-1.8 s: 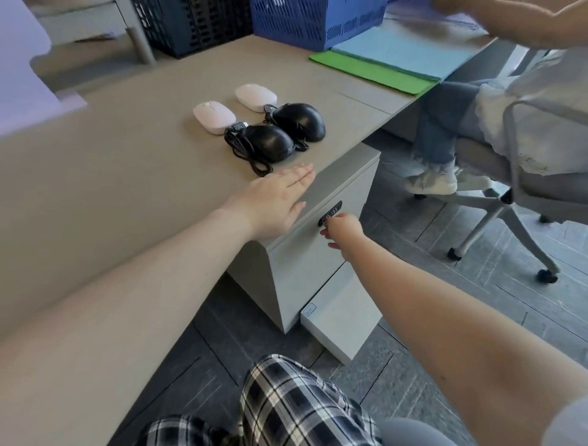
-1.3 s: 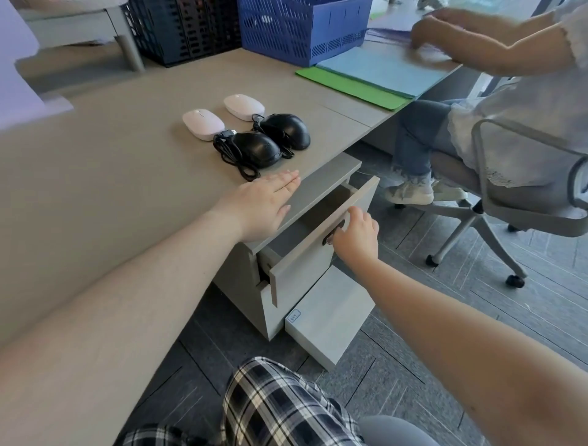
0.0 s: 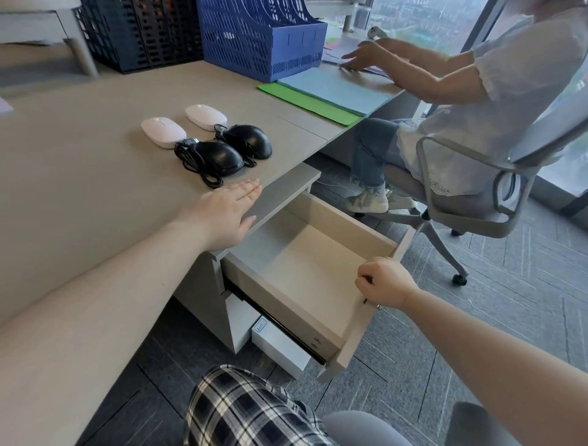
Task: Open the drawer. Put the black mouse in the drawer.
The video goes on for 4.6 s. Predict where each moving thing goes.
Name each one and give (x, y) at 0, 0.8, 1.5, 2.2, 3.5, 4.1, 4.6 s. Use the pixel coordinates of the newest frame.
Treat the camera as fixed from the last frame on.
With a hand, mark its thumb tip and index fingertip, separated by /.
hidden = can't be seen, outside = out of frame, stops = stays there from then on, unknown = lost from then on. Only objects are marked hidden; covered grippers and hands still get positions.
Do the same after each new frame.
beige cabinet drawer: (317, 278) (322, 291) stops
black wired mouse: (217, 158) (217, 158) (233, 161) (304, 198) (280, 260) (266, 242) (274, 254)
black wired mouse: (247, 142) (247, 142) (260, 145) (344, 190) (295, 234) stops
left hand: (254, 212)/(259, 179) (239, 167)/(199, 141) (255, 174)/(230, 145) (318, 218)/(307, 179) (297, 268)/(276, 244) (299, 233)/(290, 227) (234, 160)/(225, 152)
right hand: (362, 275)/(373, 288) (264, 154)/(270, 143) (258, 154)/(261, 128) (344, 199)/(348, 177) (295, 244)/(295, 226) (307, 209)/(306, 214) (263, 150)/(267, 155)

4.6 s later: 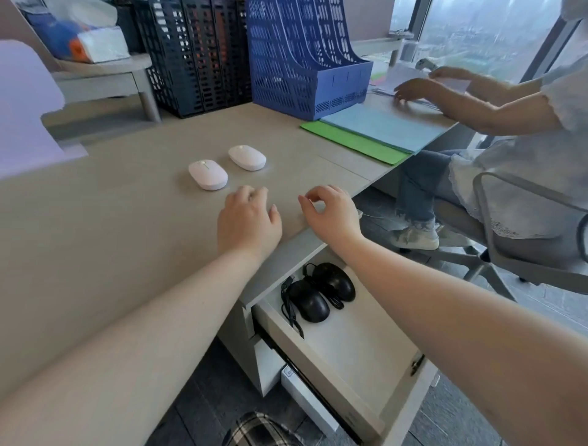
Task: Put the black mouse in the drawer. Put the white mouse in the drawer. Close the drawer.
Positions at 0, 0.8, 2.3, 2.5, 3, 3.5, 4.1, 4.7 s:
beige cabinet drawer: (354, 349) (354, 349) (354, 349) (354, 349) (354, 349) (354, 349) (353, 330) (313, 288)
white wireless mouse: (208, 174) (214, 172) (358, 330) (359, 339) (359, 342) (357, 337) (340, 330) hidden
white wireless mouse: (247, 157) (242, 155) (376, 307) (375, 310) (374, 321) (377, 322) (377, 322) hidden
left hand: (271, 206)/(262, 197) (235, 176)/(214, 166) (377, 339)/(339, 308) (382, 348)/(345, 315) (381, 362)/(343, 321) (383, 347)/(344, 300) (319, 225)/(303, 189) (299, 210)/(279, 191)
right hand: (301, 195)/(305, 199) (240, 162)/(255, 159) (372, 314)/(379, 297) (368, 316)/(377, 296) (374, 340)/(378, 314) (392, 299)/(394, 295) (419, 301)/(449, 292) (349, 265)/(336, 272)

